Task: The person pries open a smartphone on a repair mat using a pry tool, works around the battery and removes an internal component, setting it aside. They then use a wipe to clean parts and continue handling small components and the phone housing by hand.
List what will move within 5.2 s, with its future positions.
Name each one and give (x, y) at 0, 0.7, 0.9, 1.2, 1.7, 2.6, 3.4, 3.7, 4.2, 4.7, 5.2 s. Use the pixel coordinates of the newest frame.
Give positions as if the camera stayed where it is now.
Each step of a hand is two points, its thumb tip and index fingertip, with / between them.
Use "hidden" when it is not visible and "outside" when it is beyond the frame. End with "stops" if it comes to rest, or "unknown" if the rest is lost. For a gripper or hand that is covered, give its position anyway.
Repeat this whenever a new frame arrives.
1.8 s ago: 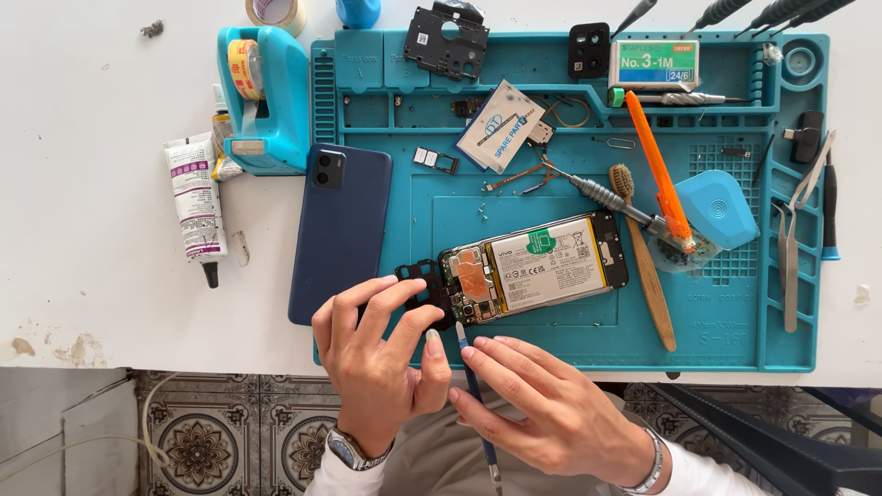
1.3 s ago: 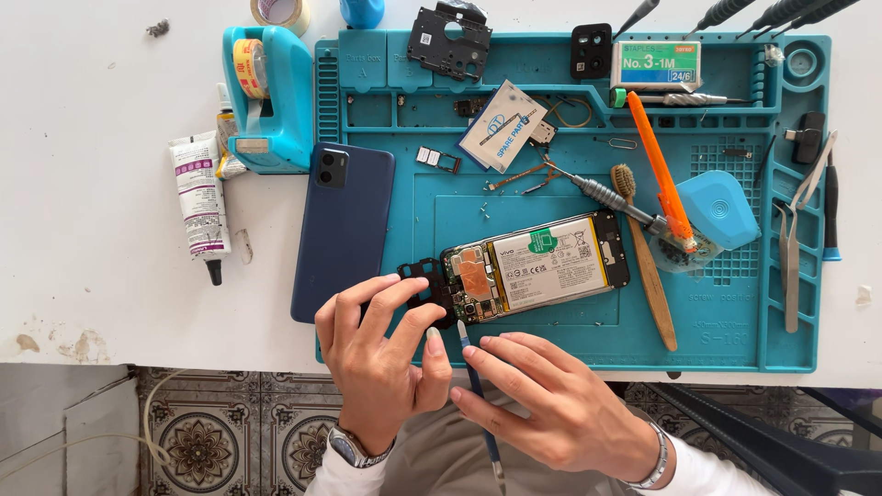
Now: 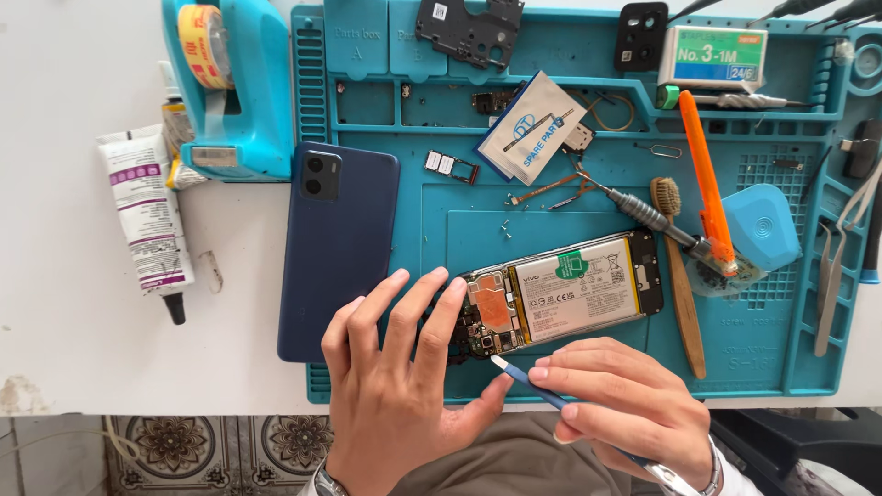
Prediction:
blue-handled metal pry tool: (586, 420) (534, 432) (526, 433) (521, 429) (524, 431) (535, 438) (565, 322) (566, 322) (572, 323) (557, 345) (477, 355)
left hand: (504, 371)/(455, 283) (454, 377)/(447, 283) (457, 370)/(446, 280) (456, 368)/(446, 280) (456, 367)/(445, 279) (458, 359)/(454, 294) (450, 353)/(444, 283) (447, 352)/(446, 283) (449, 353)/(444, 283) (447, 351)/(443, 283) (445, 346)/(447, 282)
right hand: (545, 432)/(569, 396) (528, 452)/(520, 441) (528, 439)/(512, 438) (530, 437)/(512, 434) (536, 447)/(515, 434) (535, 458)/(537, 440) (523, 347)/(586, 312) (524, 347)/(586, 312) (523, 349)/(589, 316) (510, 368)/(575, 327) (486, 358)/(521, 327)

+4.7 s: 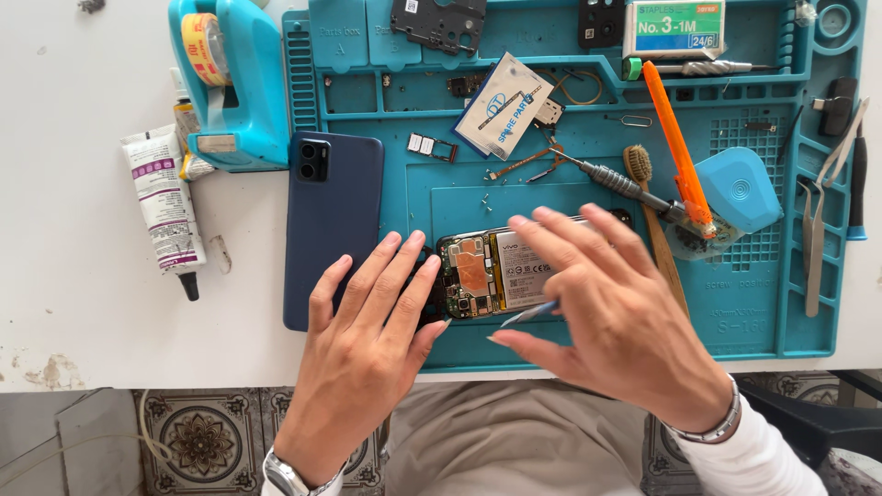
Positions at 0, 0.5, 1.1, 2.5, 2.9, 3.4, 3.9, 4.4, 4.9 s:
blue-handled metal pry tool: (540, 310) (465, 323) (497, 370) (634, 365) (691, 379) (566, 133) (529, 142) (503, 147) (508, 155)
left hand: (440, 325)/(432, 259) (438, 320)/(435, 257) (445, 320)/(437, 255) (449, 267)/(434, 270) (459, 267)/(439, 279) stops
right hand: (498, 336)/(554, 291) (476, 328)/(504, 293) (469, 322)/(513, 314) (563, 328)/(631, 336) (632, 353)/(628, 320) (546, 171)/(532, 181) (514, 166)/(505, 185) (493, 158)/(501, 186) (499, 175)/(495, 196)

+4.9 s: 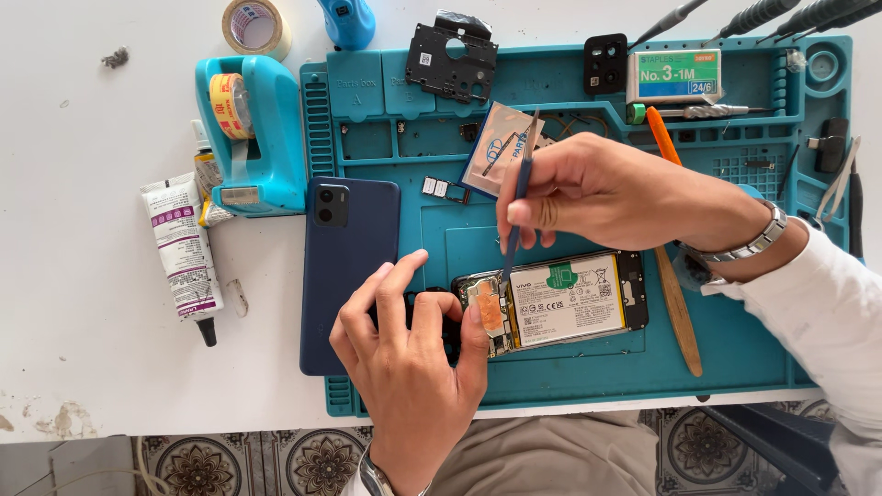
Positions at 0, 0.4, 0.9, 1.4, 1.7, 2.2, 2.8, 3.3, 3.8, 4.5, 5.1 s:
blue-handled metal pry tool: (520, 196) (519, 203) (522, 193) (523, 189) (523, 179) (521, 180) (511, 183) (513, 181) (512, 185) (513, 180) (514, 177)
phone motherboard with copper shield: (487, 307) (487, 307) (488, 303) (486, 303) (476, 303) (460, 306) (361, 282) outside (337, 272) (357, 280) (353, 289)
left hand: (473, 307)/(451, 319) (483, 309)/(454, 321) (487, 311)/(456, 323) (485, 310)/(455, 325) (479, 313)/(454, 329) (457, 321)/(439, 330) (362, 309)/(339, 326) (435, 474)/outside (336, 294)/(313, 302) (375, 310)/(352, 309) (436, 394)/(432, 404)
right hand: (512, 216)/(507, 234) (512, 230)/(510, 244) (515, 213)/(511, 234) (516, 203)/(506, 225) (516, 189)/(499, 206) (514, 189)/(495, 207) (504, 191)/(492, 209) (509, 186)/(499, 206) (505, 189)/(494, 208) (505, 186)/(496, 204) (508, 186)/(498, 202)

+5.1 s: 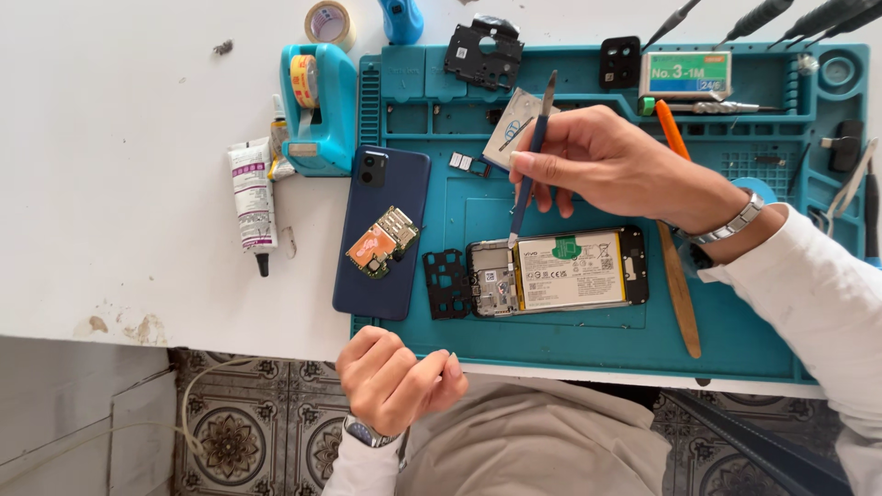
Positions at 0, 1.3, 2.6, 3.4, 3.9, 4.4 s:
blue-handled metal pry tool: (532, 158) (525, 168) (510, 239) (511, 245) (510, 245) (504, 240)
left hand: (445, 347)/(440, 353) (438, 338)/(435, 350) (472, 343)/(475, 324) (477, 341)/(479, 322) (480, 337)/(479, 322) (478, 333)/(479, 325)
right hand: (525, 165)/(517, 183) (516, 168)/(508, 185) (498, 256)/(500, 256) (498, 273)/(504, 275) (496, 269)/(500, 272) (495, 258)/(505, 261)

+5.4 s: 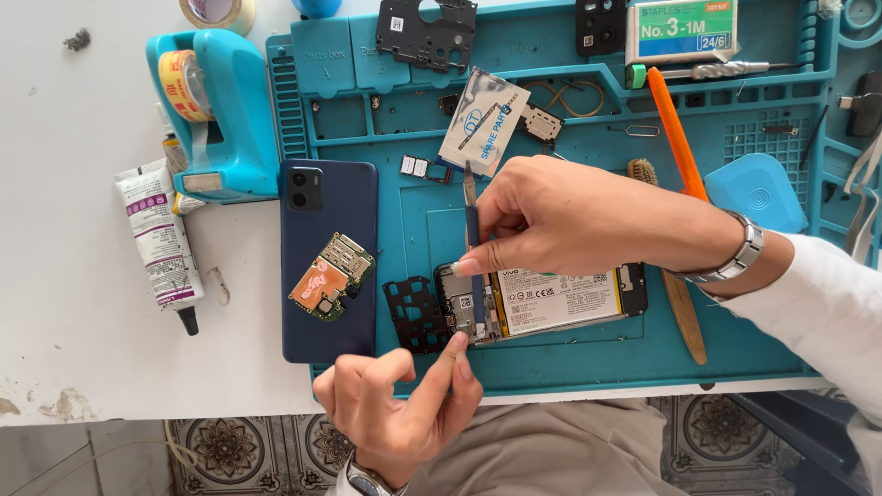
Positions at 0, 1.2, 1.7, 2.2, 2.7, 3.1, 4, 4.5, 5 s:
blue-handled metal pry tool: (474, 251) (472, 250) (474, 251) (472, 244) (475, 229) (469, 213) (476, 240) (487, 246) (489, 245)
left hand: (461, 357)/(458, 339) (454, 346)/(452, 350) (453, 345)/(452, 350) (466, 354)/(459, 336) (476, 355)/(466, 337) (465, 346)/(462, 326) (487, 353)/(444, 342) (511, 372)/(479, 347) (499, 362)/(480, 334)
right hand: (455, 275)/(506, 265) (448, 266)/(514, 281) (451, 267)/(528, 286) (450, 259)/(510, 276) (456, 231)/(504, 257) (452, 212)/(493, 244) (465, 257)/(501, 267) (484, 283)/(494, 270) (479, 263)/(485, 269)

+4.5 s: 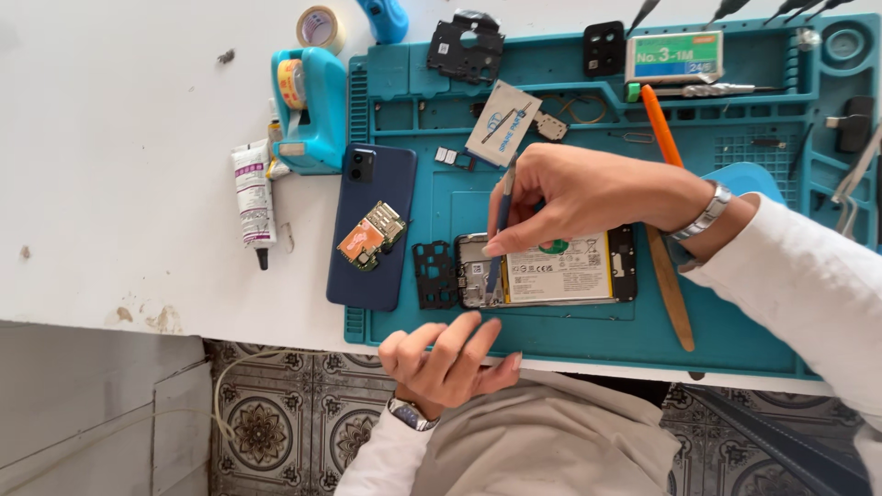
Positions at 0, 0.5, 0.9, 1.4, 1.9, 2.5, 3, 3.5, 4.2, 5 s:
blue-handled metal pry tool: (500, 227) (501, 226) (499, 227) (506, 231) (497, 237) (495, 227) (489, 228) (487, 218) stops
left hand: (514, 346)/(488, 321) (504, 337)/(489, 309) (503, 341)/(494, 310) (506, 350)/(497, 316) (497, 347)/(492, 318) (495, 341)/(490, 314) (493, 327)/(477, 308) (490, 308)/(473, 305) (477, 306)/(470, 303) (489, 309)/(470, 304)
right hand: (493, 255)/(506, 252) (490, 237)/(498, 249) (487, 234)/(499, 252) (494, 245)/(521, 262) (482, 252)/(492, 244) (484, 236)/(491, 207) (475, 232)/(486, 208) (475, 214)/(487, 200) stops

